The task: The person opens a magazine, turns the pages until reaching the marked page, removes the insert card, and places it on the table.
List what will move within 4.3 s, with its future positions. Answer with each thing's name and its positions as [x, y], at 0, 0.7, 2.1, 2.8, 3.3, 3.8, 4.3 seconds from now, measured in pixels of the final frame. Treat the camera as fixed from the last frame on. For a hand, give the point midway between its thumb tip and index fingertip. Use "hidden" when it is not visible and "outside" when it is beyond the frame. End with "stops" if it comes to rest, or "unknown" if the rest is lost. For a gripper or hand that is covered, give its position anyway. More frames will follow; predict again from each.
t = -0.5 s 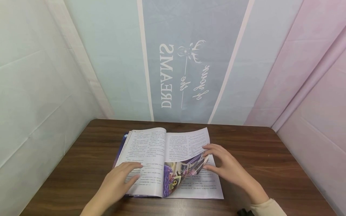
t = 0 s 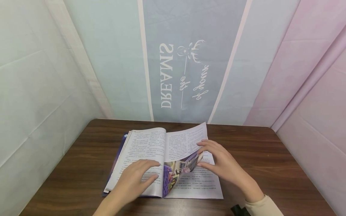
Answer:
left hand: [161, 173] [185, 170] [152, 156] [134, 160] [128, 168] [125, 178] [123, 181]
right hand: [201, 162] [193, 161] [200, 165] [210, 172] [214, 178] [218, 182] [218, 184]

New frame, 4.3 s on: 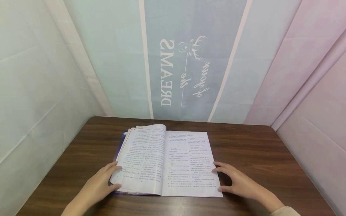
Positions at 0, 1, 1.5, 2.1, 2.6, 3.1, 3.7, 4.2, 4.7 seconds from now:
left hand: [122, 180] [121, 181] [123, 179] [142, 173] [164, 173] [176, 165] [179, 163] [171, 160] [153, 157]
right hand: [218, 183] [216, 179] [215, 172] [208, 163] [199, 156] [188, 152] [184, 154] [185, 150] [193, 154]

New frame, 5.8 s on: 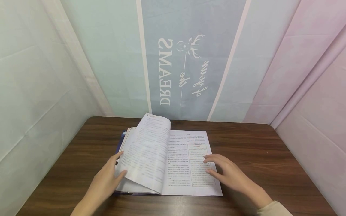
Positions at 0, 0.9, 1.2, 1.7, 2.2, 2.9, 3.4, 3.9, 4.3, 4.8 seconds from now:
left hand: [124, 163] [119, 179] [119, 180] [120, 181] [120, 181] [132, 171] [161, 169] [180, 167] [183, 161] [172, 157]
right hand: [209, 168] [215, 179] [216, 182] [216, 181] [215, 177] [211, 167] [201, 161] [190, 158] [187, 155] [190, 149]

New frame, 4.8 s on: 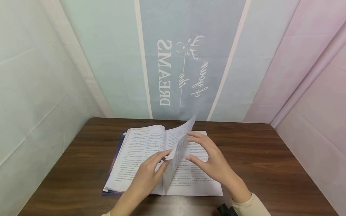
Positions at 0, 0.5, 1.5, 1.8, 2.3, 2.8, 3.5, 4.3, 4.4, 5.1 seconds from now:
left hand: [172, 158] [152, 162] [125, 178] [123, 181] [121, 183] [121, 183] [166, 177] [178, 165] [176, 163] [146, 160]
right hand: [190, 150] [201, 159] [214, 179] [216, 184] [216, 184] [212, 174] [198, 165] [189, 155] [191, 153] [200, 162]

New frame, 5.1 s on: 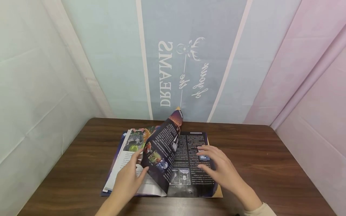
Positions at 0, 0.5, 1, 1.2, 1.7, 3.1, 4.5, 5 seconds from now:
left hand: [147, 160] [131, 165] [125, 176] [125, 181] [122, 183] [157, 170] [164, 158] [141, 162]
right hand: [200, 163] [209, 173] [214, 182] [216, 185] [216, 186] [203, 163] [195, 155] [207, 167]

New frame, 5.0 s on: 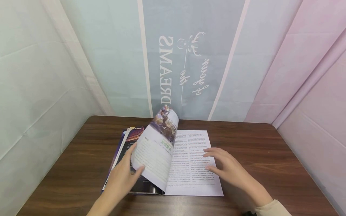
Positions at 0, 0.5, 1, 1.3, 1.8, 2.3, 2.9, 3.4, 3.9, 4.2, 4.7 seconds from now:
left hand: [141, 157] [129, 165] [120, 177] [116, 181] [117, 182] [122, 177] [151, 168] [180, 166] [179, 158] [171, 158] [146, 159]
right hand: [208, 164] [217, 175] [220, 184] [220, 185] [219, 181] [216, 171] [207, 160] [191, 153] [185, 149] [186, 148] [194, 159]

